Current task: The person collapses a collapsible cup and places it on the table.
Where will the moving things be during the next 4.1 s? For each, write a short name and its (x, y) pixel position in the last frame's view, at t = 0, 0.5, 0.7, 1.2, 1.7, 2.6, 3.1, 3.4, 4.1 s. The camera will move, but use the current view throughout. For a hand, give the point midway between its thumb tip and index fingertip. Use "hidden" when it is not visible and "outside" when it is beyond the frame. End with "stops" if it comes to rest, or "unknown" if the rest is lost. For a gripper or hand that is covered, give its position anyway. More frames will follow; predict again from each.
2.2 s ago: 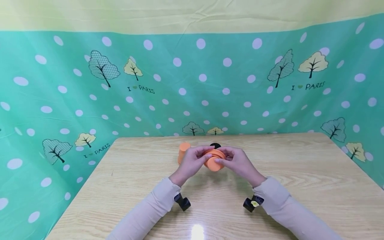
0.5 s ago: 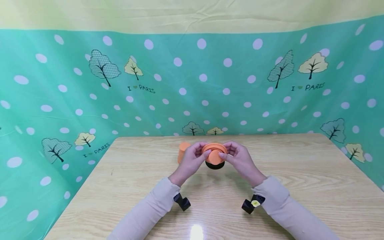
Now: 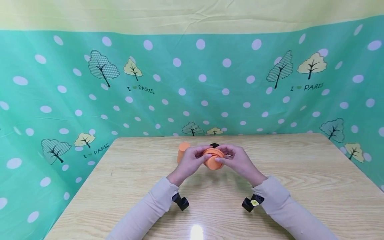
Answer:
orange collapsible cup: (214, 159) (215, 162) (215, 159) (217, 152) (215, 154) (217, 153) (217, 152) (217, 152) (216, 158)
right hand: (213, 156) (212, 158) (215, 155) (219, 149) (217, 151) (218, 149) (219, 147) (219, 148) (216, 151)

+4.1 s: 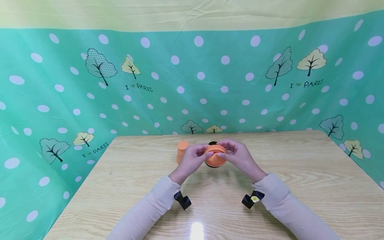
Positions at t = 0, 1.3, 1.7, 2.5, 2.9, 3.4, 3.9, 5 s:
left hand: (212, 151) (211, 146) (212, 145) (211, 146) (210, 148) (210, 150) (210, 152) (207, 144)

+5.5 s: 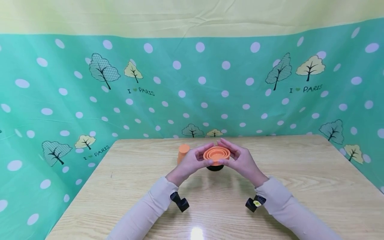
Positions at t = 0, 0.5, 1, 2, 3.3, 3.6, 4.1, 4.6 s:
orange collapsible cup: (217, 155) (219, 160) (226, 160) (244, 160) (246, 162) stops
black collapsible cup: (215, 167) (215, 167) (215, 167) (215, 167) (214, 155) (214, 155) (217, 154) (215, 158)
right hand: (218, 150) (221, 154) (225, 158) (244, 158) (247, 162) (247, 162) (237, 154) (222, 154)

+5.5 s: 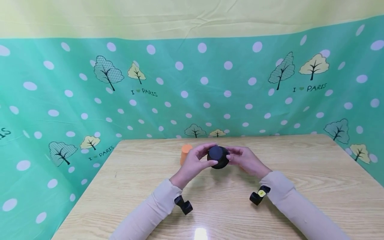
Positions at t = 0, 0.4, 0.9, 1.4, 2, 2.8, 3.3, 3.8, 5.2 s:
black collapsible cup: (218, 157) (220, 155) (217, 162) (217, 165) (218, 164) (217, 163) (221, 157) (220, 156) (217, 163)
right hand: (224, 153) (225, 152) (223, 155) (222, 157) (220, 155) (218, 155) (222, 150) (222, 149) (216, 155)

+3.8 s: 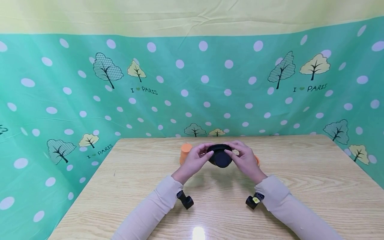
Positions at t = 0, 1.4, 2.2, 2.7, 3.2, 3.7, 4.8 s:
black collapsible cup: (220, 155) (217, 162) (219, 157) stops
right hand: (222, 148) (216, 155) (221, 150) (221, 150) (222, 150) (217, 153) (218, 151)

